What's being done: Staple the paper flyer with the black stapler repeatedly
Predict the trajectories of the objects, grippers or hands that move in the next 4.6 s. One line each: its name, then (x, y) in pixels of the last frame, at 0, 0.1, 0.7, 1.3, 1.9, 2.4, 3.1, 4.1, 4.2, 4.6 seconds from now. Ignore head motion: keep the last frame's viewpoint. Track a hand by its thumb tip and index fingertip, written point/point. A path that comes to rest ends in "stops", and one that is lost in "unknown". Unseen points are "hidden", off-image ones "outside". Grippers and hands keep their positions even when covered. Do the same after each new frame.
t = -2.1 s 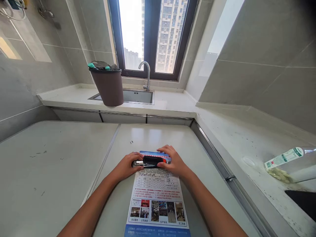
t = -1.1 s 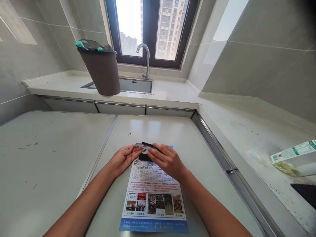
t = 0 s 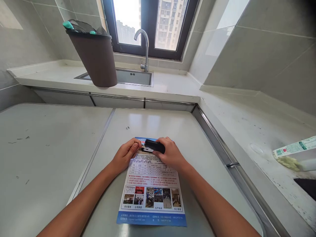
small strip of staples: (127, 128) (127, 128) (127, 128) (127, 128) (127, 128) (127, 128) hidden (134, 137) (136, 138) (138, 143)
left hand: (139, 144)/(141, 149) (141, 146)/(143, 150) (145, 160)/(152, 160) (129, 137)/(131, 141) (134, 142)/(133, 131) (131, 139)/(131, 134) (129, 139)/(130, 131) (134, 139)/(137, 137) (136, 140)/(139, 137) (138, 144)/(139, 140)
right hand: (154, 151)/(155, 144) (151, 151)/(154, 142) (148, 160)/(142, 164) (173, 134)/(170, 136) (180, 134)/(176, 131) (181, 134)/(177, 133) (180, 134)/(177, 133) (154, 151)/(150, 142) stops

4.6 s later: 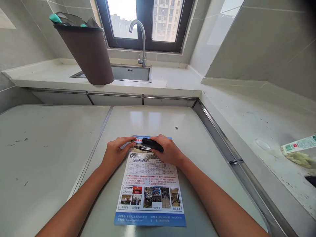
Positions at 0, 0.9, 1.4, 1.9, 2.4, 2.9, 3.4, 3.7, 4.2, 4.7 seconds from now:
black stapler: (151, 145) (151, 146) (152, 146) (152, 146) (152, 147) (152, 146) (152, 147) (151, 147) (153, 147) (152, 155)
small strip of staples: (135, 142) (138, 145) (139, 145) (140, 146) (140, 148) (140, 148) hidden hidden hidden hidden
left hand: (135, 143)/(136, 138) (138, 147)/(140, 144) (139, 148)/(141, 147) (138, 148)/(141, 149) (139, 150)/(141, 150) (138, 149)/(140, 149) (139, 150)/(139, 146) (139, 150)/(140, 147) (134, 149)/(136, 149) (140, 157)/(139, 148)
right hand: (153, 149)/(148, 140) (153, 150)/(148, 142) (153, 150)/(148, 142) (153, 151)/(149, 142) (154, 150)/(149, 142) (153, 151)/(148, 143) (153, 151)/(148, 144) (153, 151)/(148, 144) (154, 151)/(149, 144) (151, 158)/(147, 150)

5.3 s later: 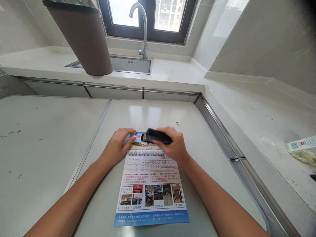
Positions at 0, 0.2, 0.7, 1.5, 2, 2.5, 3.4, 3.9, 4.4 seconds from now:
black stapler: (157, 137) (170, 126) (171, 127) (168, 146) (161, 150) (161, 151) (160, 153) (179, 142) (159, 152)
printed paper flyer: (152, 175) (154, 177) (146, 183) (147, 173) (148, 174) stops
left hand: (136, 140)/(138, 135) (135, 144)/(141, 133) (128, 143)/(138, 139) (124, 133)/(130, 135) stops
right hand: (155, 140)/(156, 132) (169, 128)/(171, 122) (174, 130)/(171, 123) (165, 134)/(173, 144) (157, 139)/(166, 150) (158, 139)/(165, 150) (161, 139)/(161, 147) (159, 141)/(160, 147) (159, 138)/(160, 145)

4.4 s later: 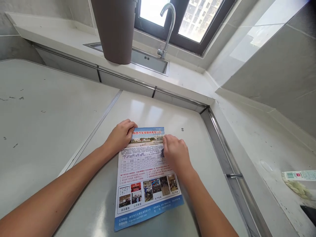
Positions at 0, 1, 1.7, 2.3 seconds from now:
black stapler: (163, 153) (189, 132) (139, 151) (175, 156)
printed paper flyer: (147, 172) (148, 170) (146, 169) (180, 173)
left hand: (133, 127)/(138, 130) (134, 127)/(139, 130) (133, 123)/(135, 125) (131, 122)/(131, 129)
right hand: (166, 138)/(165, 146) (186, 134)/(189, 135) (143, 159)/(140, 153) (176, 160)/(175, 150)

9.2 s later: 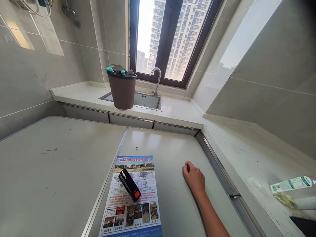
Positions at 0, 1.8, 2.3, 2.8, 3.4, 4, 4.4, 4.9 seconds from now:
black stapler: (130, 185) (155, 183) (163, 172) (158, 165) (158, 167) (159, 167) (159, 167) (158, 165)
printed paper flyer: (133, 194) (158, 199) (165, 199) stops
right hand: (186, 166)/(186, 169) (157, 189)/(159, 175) (170, 175)/(168, 167) (165, 168)/(162, 161) (177, 162)/(178, 172) (165, 168)/(168, 159) (169, 169)/(165, 164) (167, 173)/(160, 170)

